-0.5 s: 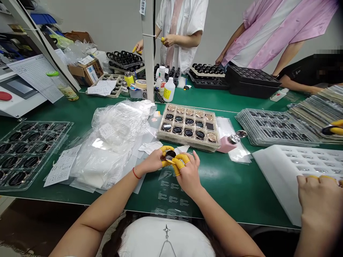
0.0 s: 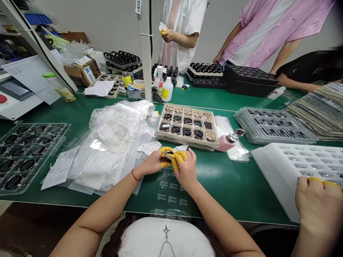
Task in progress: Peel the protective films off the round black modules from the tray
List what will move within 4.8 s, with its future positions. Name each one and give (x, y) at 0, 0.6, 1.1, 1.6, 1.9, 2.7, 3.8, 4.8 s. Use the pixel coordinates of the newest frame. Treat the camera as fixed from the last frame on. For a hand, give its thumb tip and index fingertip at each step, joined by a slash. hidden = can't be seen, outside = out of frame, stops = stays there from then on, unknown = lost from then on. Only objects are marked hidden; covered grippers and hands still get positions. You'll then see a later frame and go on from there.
round black module: (168, 156) (170, 155) (168, 152) (169, 153) (215, 124) (209, 125) stops
round black module: (210, 136) (210, 136) (210, 136) (210, 136) (210, 136) (210, 136) (199, 144) (171, 157)
small white and yellow card: (171, 158) (185, 157) (194, 157) (198, 157) stops
left hand: (173, 164)/(175, 151) (173, 163)/(174, 150) (171, 161)/(171, 149) (173, 162)/(172, 146) (166, 150)/(161, 137) (165, 151)/(151, 131) (174, 158)/(175, 151) (175, 166)/(174, 153)
right hand: (174, 159)/(171, 157) (179, 151)/(175, 147) (194, 152)/(191, 149) (172, 150)/(169, 144) (210, 124)/(209, 120) (177, 148)/(172, 143) (192, 146)/(188, 144) (184, 152)/(183, 153)

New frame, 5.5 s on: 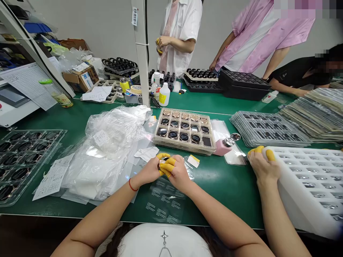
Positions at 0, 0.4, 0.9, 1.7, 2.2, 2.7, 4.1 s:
round black module: (164, 163) (165, 161) (155, 150) (159, 153) (163, 160) stops
clear sheet of printed films: (167, 199) (167, 199) (167, 199) (174, 175) (166, 196) stops
left hand: (169, 170)/(171, 159) (170, 170)/(171, 157) (163, 156)/(157, 144) (164, 160)/(161, 147) (169, 167)/(168, 153) stops
right hand: (166, 164)/(162, 166) (167, 161)/(163, 161) (182, 160)/(180, 152) (186, 153)/(186, 154) (168, 157)/(169, 159) stops

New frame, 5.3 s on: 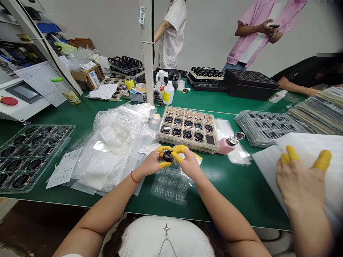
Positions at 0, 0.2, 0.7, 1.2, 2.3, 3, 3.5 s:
round black module: (168, 156) (168, 155) (171, 158) (170, 157) (169, 157) (210, 137) (210, 140)
left hand: (173, 164)/(172, 150) (173, 163)/(172, 151) (176, 166)/(174, 153) (175, 166)/(176, 154) (174, 164)/(173, 152) (168, 154)/(167, 146) (164, 149)/(161, 141)
right hand: (172, 153)/(172, 156) (180, 152)/(178, 150) (198, 162)/(198, 157) (177, 163)/(172, 159) (196, 155)/(194, 151) (215, 134)/(212, 132) (209, 117)/(210, 118)

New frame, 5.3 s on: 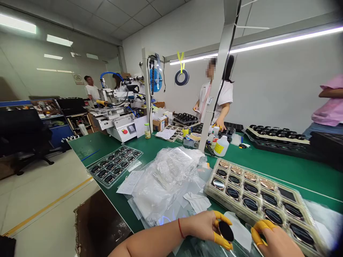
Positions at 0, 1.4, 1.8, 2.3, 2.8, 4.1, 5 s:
round black module: (226, 231) (224, 220) (215, 200) (220, 210) (226, 219) (227, 221) (227, 224)
clear sheet of printed films: outside outside (228, 245) (234, 253) outside outside outside
small white wipe: (240, 230) (228, 210) stops
left hand: outside/(232, 226) (233, 234)/(229, 214) (224, 210)/(214, 193) (225, 222)/(222, 204) (232, 234)/(230, 215) (233, 238)/(231, 218) (234, 241)/(234, 222)
right hand: (249, 237)/(248, 238) (232, 215)/(227, 213) (238, 231)/(240, 212) (252, 231)/(245, 221) (245, 220)/(245, 225) (250, 232)/(250, 225) (237, 236)/(229, 227)

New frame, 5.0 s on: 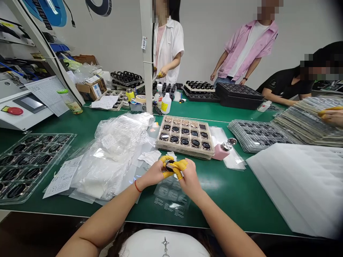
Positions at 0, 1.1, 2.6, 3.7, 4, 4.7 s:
round black module: (170, 166) (169, 164) (169, 165) (172, 166) (174, 168) (202, 123)
small white and yellow card: hidden (171, 173) (171, 170) (188, 161) (191, 164) (191, 164)
left hand: (175, 173)/(175, 161) (174, 173)/(173, 160) (173, 173)/(174, 161) (176, 176)/(174, 162) (177, 177)/(178, 161) (170, 166)/(172, 155)
right hand: (176, 169)/(172, 166) (178, 175)/(168, 173) (175, 173)/(170, 169) (191, 160)/(190, 155) (178, 164)/(175, 158) (200, 123)/(200, 122)

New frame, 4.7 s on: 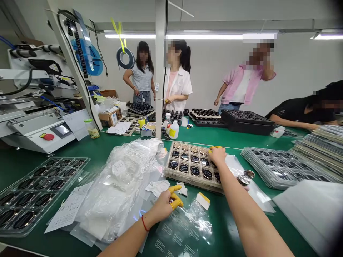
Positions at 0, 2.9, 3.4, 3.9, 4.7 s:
round black module: (203, 151) (178, 198) (178, 200) (181, 206) (176, 199)
left hand: (181, 201)/(182, 187) (185, 213)/(184, 194) (188, 214)/(185, 195) (192, 221)/(189, 201) (184, 209)/(186, 195)

